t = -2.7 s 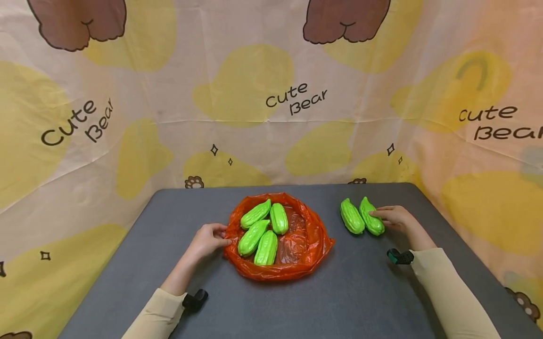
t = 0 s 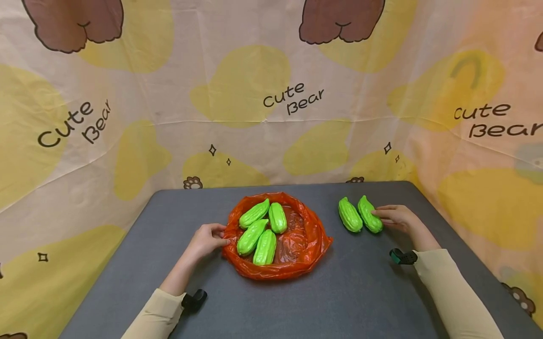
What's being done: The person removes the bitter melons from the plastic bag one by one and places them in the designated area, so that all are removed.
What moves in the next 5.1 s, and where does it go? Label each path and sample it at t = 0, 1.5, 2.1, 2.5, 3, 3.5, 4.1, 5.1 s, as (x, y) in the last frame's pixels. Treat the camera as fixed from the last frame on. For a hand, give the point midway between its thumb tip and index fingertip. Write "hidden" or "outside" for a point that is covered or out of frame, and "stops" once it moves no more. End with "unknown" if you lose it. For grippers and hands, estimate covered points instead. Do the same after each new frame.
right hand: (372, 211) (353, 197) (323, 194) (306, 196) (290, 200) (283, 205) (275, 211) (274, 212)

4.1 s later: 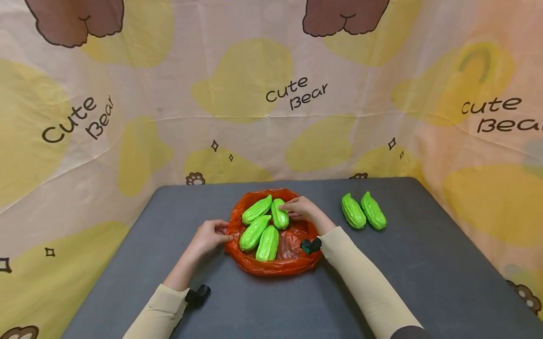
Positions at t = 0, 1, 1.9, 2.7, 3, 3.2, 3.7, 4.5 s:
green bitter melon: (280, 214) (280, 214) (281, 214) (289, 207) (293, 204) (298, 202) (307, 200) (327, 197)
right hand: (278, 206) (277, 208) (279, 208) (288, 202) (293, 200) (297, 198) (307, 196) (329, 193)

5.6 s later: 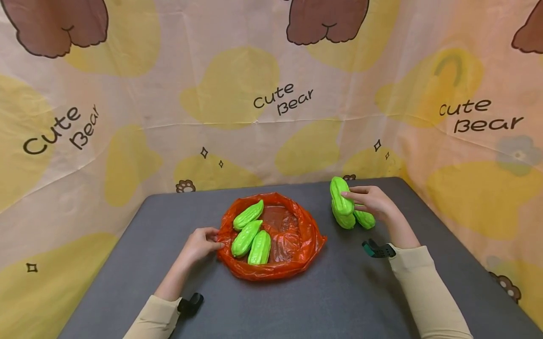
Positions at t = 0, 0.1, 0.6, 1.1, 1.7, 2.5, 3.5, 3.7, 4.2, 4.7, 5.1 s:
green bitter melon: (341, 196) (343, 196) (353, 196) (364, 196) (376, 197) (383, 201) (382, 209) stops
right hand: (343, 192) (345, 191) (355, 192) unknown

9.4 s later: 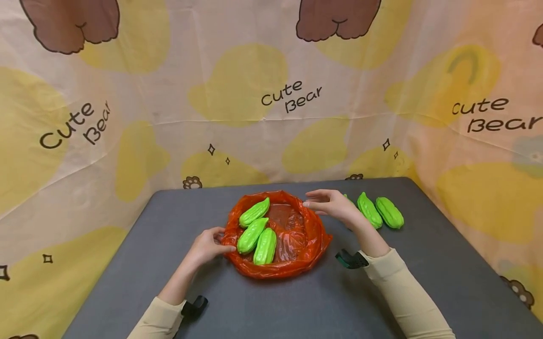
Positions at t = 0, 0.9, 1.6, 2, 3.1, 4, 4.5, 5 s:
right hand: (302, 200) (281, 213) (273, 223) (272, 231) (266, 246) (266, 243) (269, 239) (270, 233)

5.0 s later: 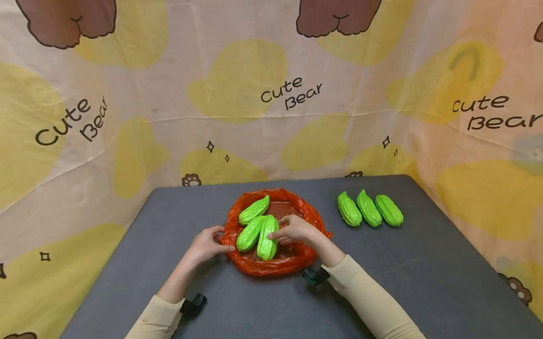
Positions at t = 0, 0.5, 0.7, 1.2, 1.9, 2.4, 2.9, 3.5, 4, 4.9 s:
green bitter melon: (268, 237) (271, 234) (272, 232) (278, 229) (290, 227) (304, 224) (322, 222) (341, 224) (352, 230) (367, 246)
right hand: (270, 230) (273, 227) (274, 225) (279, 221) (291, 218) (307, 215) (324, 212) (344, 216) (354, 221) (369, 236)

